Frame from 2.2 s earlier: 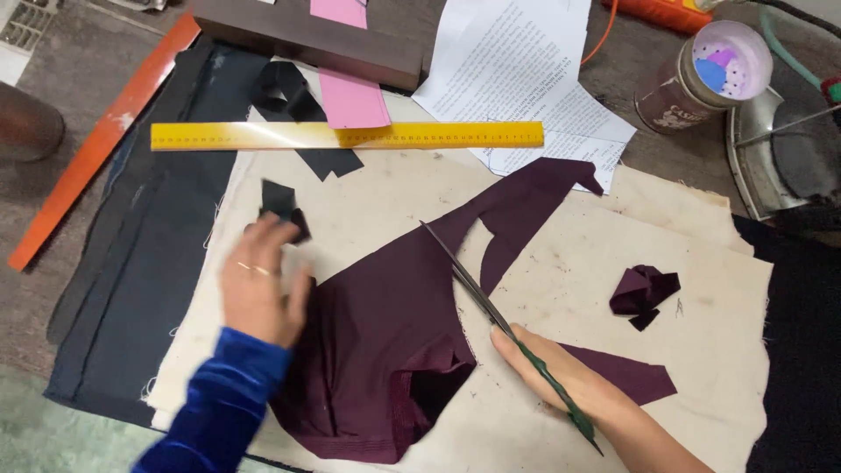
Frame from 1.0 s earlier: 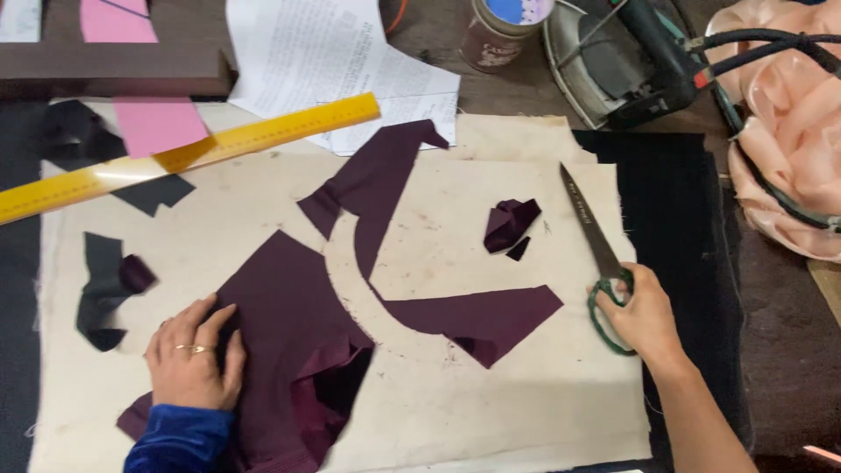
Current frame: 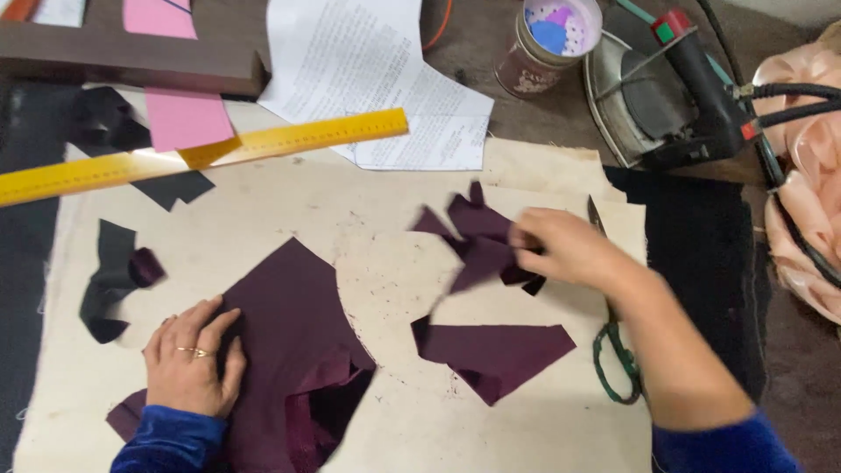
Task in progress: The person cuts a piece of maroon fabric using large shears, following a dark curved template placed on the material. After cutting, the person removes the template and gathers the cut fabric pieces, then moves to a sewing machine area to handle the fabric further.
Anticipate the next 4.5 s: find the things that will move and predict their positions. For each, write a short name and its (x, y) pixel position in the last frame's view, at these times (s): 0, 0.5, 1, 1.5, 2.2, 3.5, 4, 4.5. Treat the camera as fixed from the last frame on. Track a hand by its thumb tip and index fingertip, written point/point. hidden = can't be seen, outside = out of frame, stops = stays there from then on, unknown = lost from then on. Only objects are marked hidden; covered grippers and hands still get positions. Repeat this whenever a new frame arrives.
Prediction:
large maroon fabric piece: (286, 357) (286, 357) (286, 357) (286, 357) (286, 357) (286, 357) (265, 344) (310, 314)
maroon fabric offcuts: (476, 247) (505, 308) (502, 320) (505, 313) hidden (100, 196) outside outside
left hand: (239, 341)/(234, 313) (235, 338)/(232, 311) (234, 337)/(232, 311) (266, 334)/(261, 304) (305, 274)/(326, 301) (137, 173)/(107, 214) outside/(34, 405) outside
right hand: (517, 257)/(517, 252) (529, 315)/(518, 292) (521, 340)/(514, 319) (523, 318)/(521, 299) (327, 369)/(308, 333) outside (280, 342)/(261, 338) (314, 331)/(312, 310)

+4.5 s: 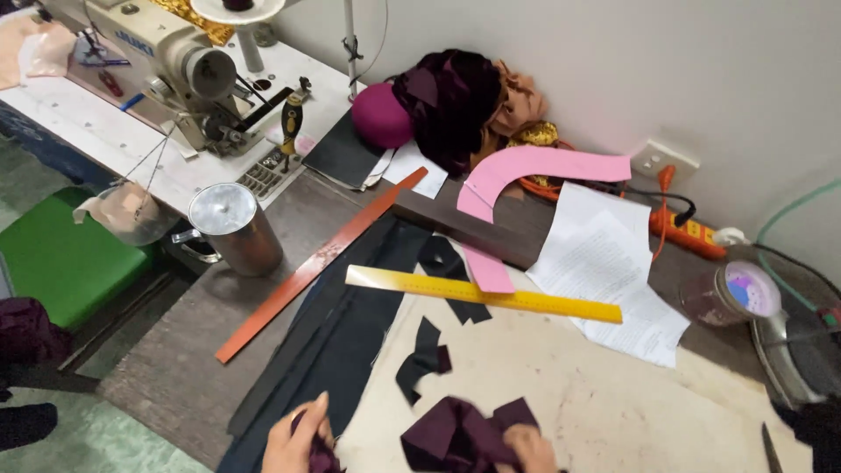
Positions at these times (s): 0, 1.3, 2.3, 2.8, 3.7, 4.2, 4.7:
large maroon fabric piece: (463, 436) (535, 444) outside (526, 452) (558, 470) (576, 444) (535, 421)
maroon fabric offcuts: (319, 453) hidden outside outside outside outside (197, 435)
left hand: (326, 395)/(321, 440) (465, 442)/(465, 427) outside (436, 424)/(437, 441) (397, 428)/(401, 444) (363, 414)/(372, 429) (199, 377)/(223, 389)
right hand: (496, 457)/(501, 437) outside outside outside outside/(597, 472) outside/(580, 455) (538, 428)/(521, 424)

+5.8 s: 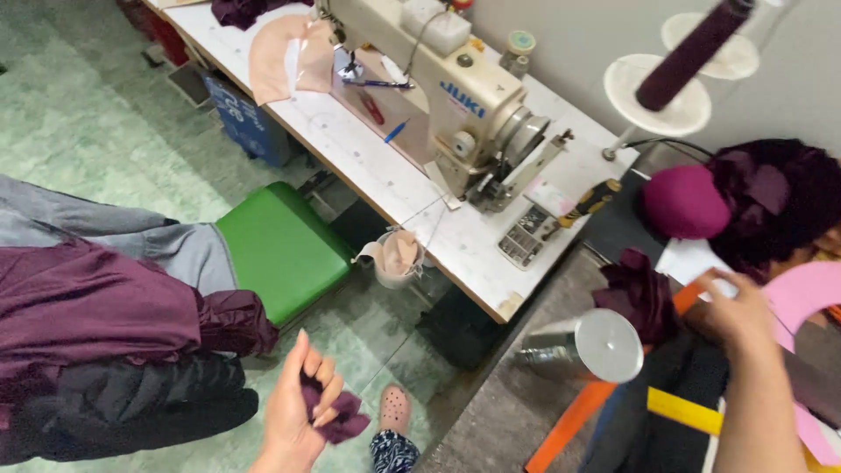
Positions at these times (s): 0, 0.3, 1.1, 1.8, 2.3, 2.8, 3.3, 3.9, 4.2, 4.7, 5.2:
maroon fabric offcuts: (334, 410) (354, 331) (353, 264) (374, 257) (402, 255) (404, 269) (403, 265) (399, 259) (407, 260) stops
left hand: (301, 332)/(307, 372) (319, 262)/(326, 293) (345, 215)/(344, 240) (375, 228)/(380, 246) (398, 245)/(409, 243) (389, 273)/(410, 258) (387, 260)/(392, 268) (403, 245)/(417, 246) (418, 296)/(420, 293) outside (646, 426)/(682, 404)
right hand: (715, 279)/(712, 267) (640, 267)/(629, 264) (360, 256)/(359, 247) (375, 240)/(376, 237) (400, 259)/(399, 254) (404, 268)/(401, 268) (398, 275)/(392, 277) (450, 323)/(440, 321) (528, 404)/(514, 397) outside outside

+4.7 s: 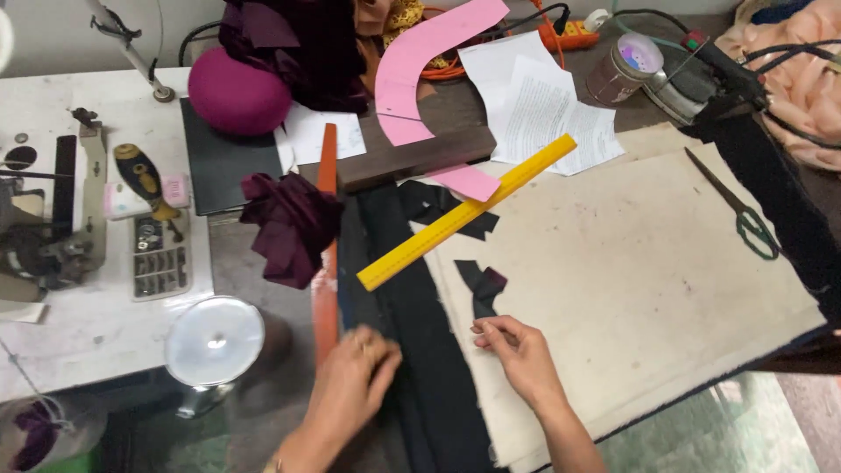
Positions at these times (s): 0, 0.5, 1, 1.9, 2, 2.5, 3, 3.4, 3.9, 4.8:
curved black fabric strip: (431, 205) (431, 205) (421, 194) (402, 302) (402, 307) (416, 333) (359, 410) outside outside outside
black fabric scrap with maroon tip: (482, 286) (482, 286) (482, 286) (489, 285) (501, 265) (418, 309) (366, 396) outside outside outside
left hand: (395, 357)/(392, 359) (391, 297)/(397, 254) (410, 300)/(415, 257) (391, 259)/(406, 260) (390, 264)/(407, 265) (401, 288)/(415, 282) (367, 378)/(367, 372) outside outside unknown
right hand: (482, 323)/(472, 326) (509, 249)/(498, 249) (429, 201)/(423, 195) (506, 300)/(494, 290) (510, 279)/(498, 269) (424, 324)/(416, 291) (379, 419)/(364, 411) outside outside outside

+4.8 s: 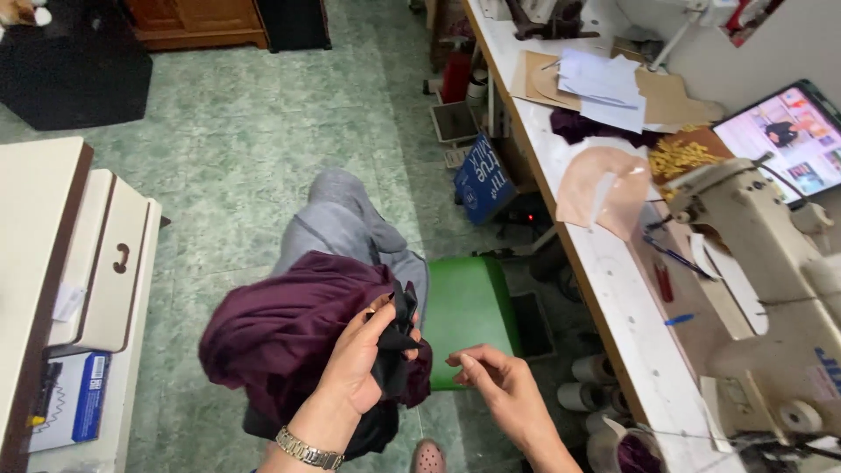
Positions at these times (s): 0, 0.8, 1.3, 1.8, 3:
curved black fabric strip: (396, 342) (173, 221) (274, 162) (337, 179) (344, 90)
black fabric scrap with maroon tip: (398, 331) (182, 218) (283, 160) (338, 181) (352, 93)
left hand: (400, 300)/(400, 307) (198, 184)/(189, 193) (296, 149)/(303, 150) (355, 193)/(348, 196) (352, 74)/(368, 78)
right hand: (463, 357)/(448, 365) (331, 324)/(348, 306) (409, 402)/(424, 381) (336, 358)/(371, 351) (361, 87)/(362, 86)

